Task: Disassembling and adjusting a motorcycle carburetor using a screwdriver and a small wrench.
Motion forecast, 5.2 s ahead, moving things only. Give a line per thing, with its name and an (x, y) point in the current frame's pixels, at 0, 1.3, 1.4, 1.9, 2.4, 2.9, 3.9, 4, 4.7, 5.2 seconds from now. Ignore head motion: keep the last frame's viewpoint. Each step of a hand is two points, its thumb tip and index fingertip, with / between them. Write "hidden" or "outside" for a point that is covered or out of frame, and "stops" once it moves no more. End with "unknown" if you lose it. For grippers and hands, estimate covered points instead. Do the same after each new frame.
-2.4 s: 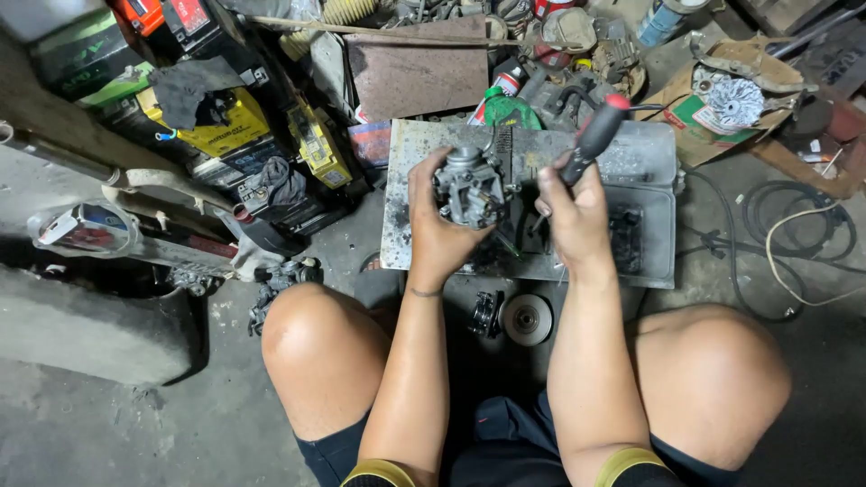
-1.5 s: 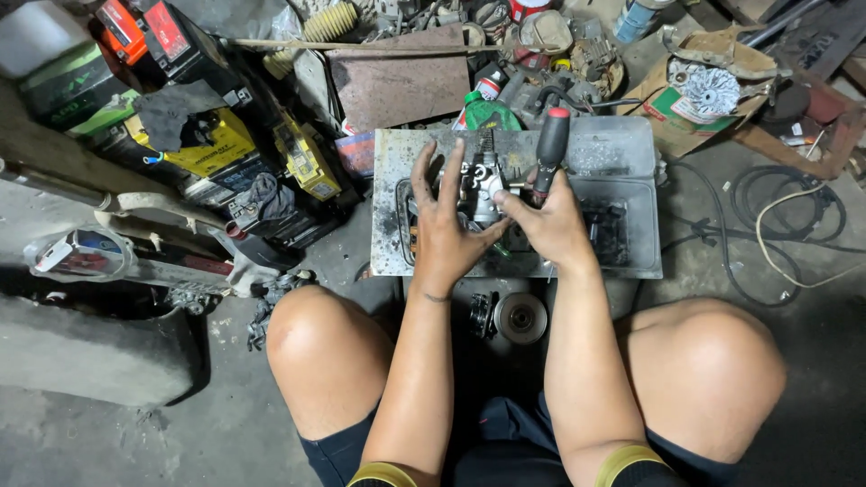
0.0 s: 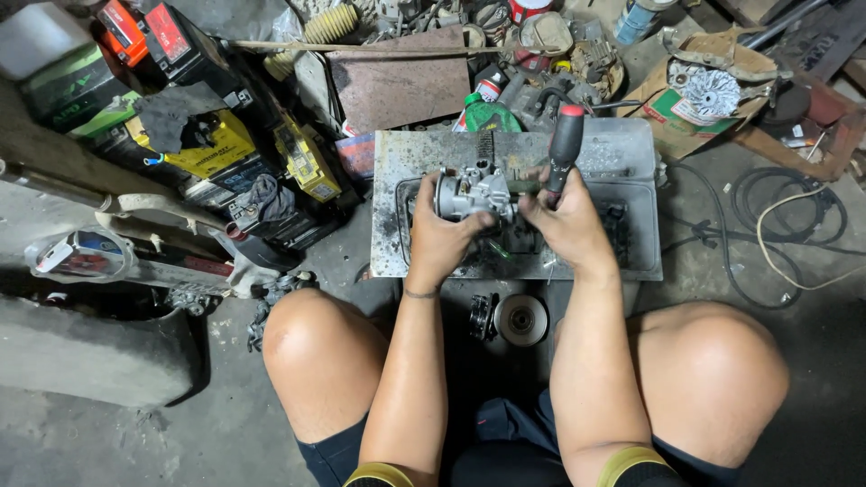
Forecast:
silver metal carburetor: (475, 193) (497, 203) (497, 200) (489, 206) (483, 215) (473, 207) (468, 209) stops
black and red screwdriver: (559, 165) (555, 159) (562, 159) (561, 163) (609, 151) (629, 172) (522, 199) (510, 207) (504, 195) (513, 186)
left hand: (496, 218)/(451, 178) (484, 200)/(469, 167) (510, 235)/(469, 159) (476, 227)/(469, 163) (462, 197)/(463, 186) (460, 184)/(447, 186) (452, 190)/(449, 186) (455, 193)/(451, 187) (454, 194)/(454, 191) (450, 194)/(447, 189)
right hand: (517, 196)/(539, 178) (530, 173)/(529, 175) (539, 169)/(538, 176) (529, 179)/(541, 182) (607, 156)/(583, 160) (624, 183)/(592, 179) (490, 220)/(497, 201) (485, 225)/(490, 208) (484, 223)/(489, 204) (480, 211)/(480, 185)

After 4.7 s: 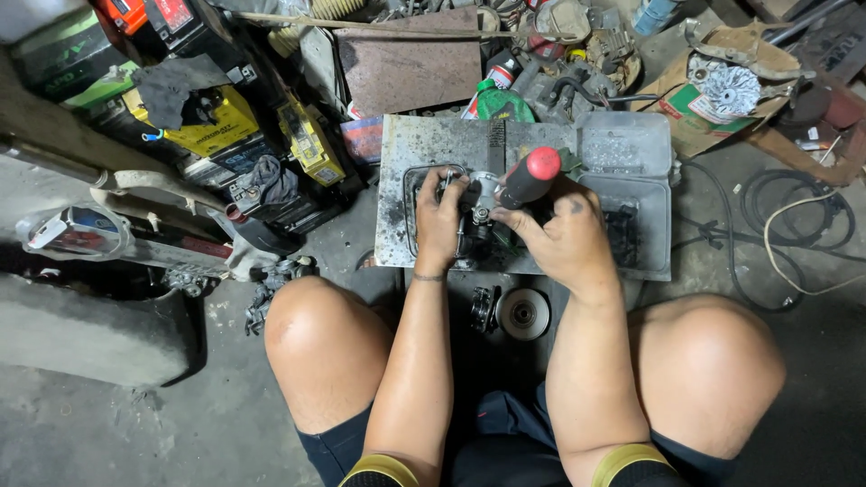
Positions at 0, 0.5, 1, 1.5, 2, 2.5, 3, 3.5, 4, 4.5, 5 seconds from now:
black and red screwdriver: (521, 185) (530, 176) (529, 173) (534, 186) (527, 202) (524, 208) (530, 212) (543, 219) (550, 225) (533, 213) (556, 207)
left hand: (466, 182)/(465, 179) (461, 182)/(458, 177) (461, 181)/(456, 176) (464, 185)/(456, 176) (458, 193)/(454, 176) stops
right hand: (498, 213)/(505, 193) (495, 200)/(495, 174) (498, 192)/(574, 117) (501, 195)/(564, 153) (539, 233)/(511, 182) (527, 215)/(500, 204) (539, 215)/(508, 206) (560, 219)/(519, 215) (585, 227)/(534, 220) (588, 196)/(523, 200) (607, 200)/(584, 177)

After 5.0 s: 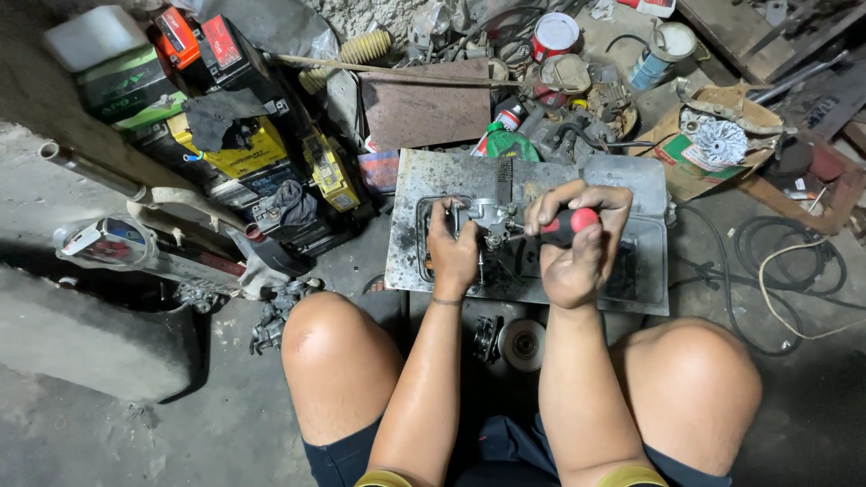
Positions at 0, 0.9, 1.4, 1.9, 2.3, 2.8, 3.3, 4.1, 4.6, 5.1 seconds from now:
right hand: (604, 224)/(584, 205) (609, 221)/(556, 223) (596, 238)/(592, 215) (576, 250)/(580, 218) (621, 230)/(556, 220) (618, 226)/(560, 215) (617, 226)/(563, 218) (610, 228)/(562, 212) (612, 229)/(555, 215) (600, 251)/(576, 207)

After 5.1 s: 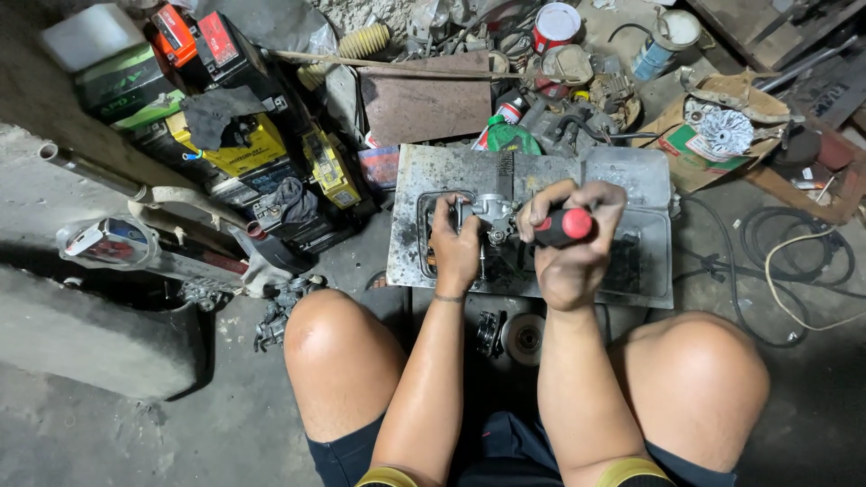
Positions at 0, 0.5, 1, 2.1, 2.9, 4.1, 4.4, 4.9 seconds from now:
black and red screwdriver: (553, 229) (552, 224) (547, 233) (557, 226) (553, 224) (551, 221) (551, 212) (564, 209)
left hand: (474, 224)/(469, 204) (474, 223)/(468, 204) (476, 222)/(471, 201) (476, 224)/(470, 203) (475, 223)/(471, 205) (478, 225)/(475, 206) (493, 212)/(476, 203) (512, 218)/(483, 205)
right hand: (597, 245)/(572, 201) (595, 231)/(567, 204) (604, 222)/(543, 218) (612, 224)/(559, 209) (612, 218)/(549, 207) (614, 234)/(540, 202) (592, 217)/(549, 188) (588, 226)/(585, 179)

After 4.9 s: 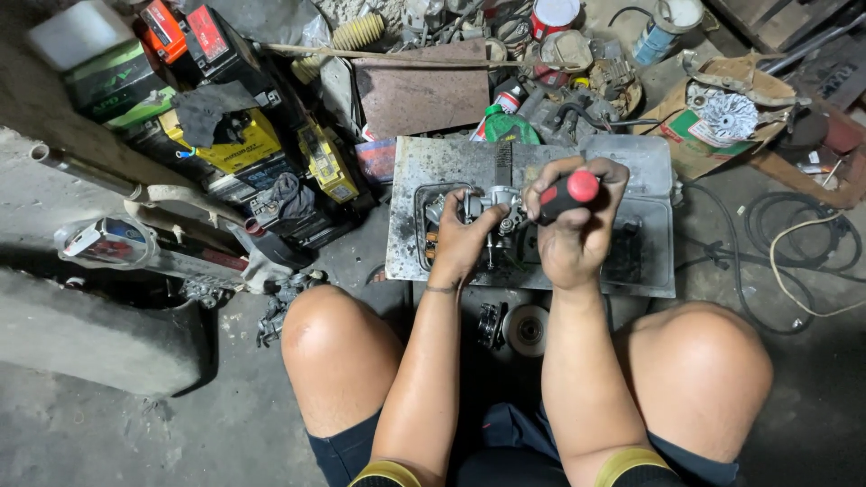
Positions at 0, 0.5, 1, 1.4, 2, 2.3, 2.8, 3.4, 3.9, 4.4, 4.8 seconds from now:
black and red screwdriver: (558, 198) (567, 197) (563, 193) (561, 190) (557, 185) (558, 190) (554, 192) (560, 192) (552, 189) (553, 186) (560, 178)
right hand: (582, 215)/(579, 166) (590, 214)/(595, 169) (584, 200)/(575, 167) (578, 200)/(572, 159) (590, 191)/(558, 153) (602, 194)/(551, 159) (591, 197)/(537, 157) (567, 210)/(569, 148) (570, 202)/(551, 152) (569, 195)/(551, 149) (571, 187)/(570, 140)

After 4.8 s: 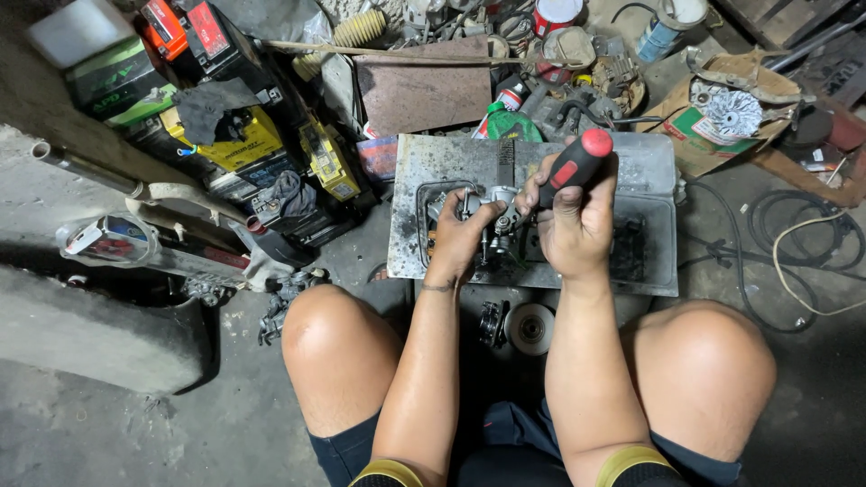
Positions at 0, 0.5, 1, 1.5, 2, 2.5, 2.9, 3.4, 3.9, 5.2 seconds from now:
black and red screwdriver: (563, 176) (573, 175) (574, 179) (568, 184) (564, 184) (551, 192) (556, 177) (560, 174) (556, 175) (547, 184)
right hand: (574, 185)/(574, 137) (604, 188)/(586, 140) (604, 198)/(557, 153) (553, 195)/(579, 154) (557, 200)/(570, 151) (529, 213)/(552, 164) (539, 200)/(613, 135) (539, 196)/(600, 130) (535, 200)/(592, 135) (534, 188)/(548, 150)

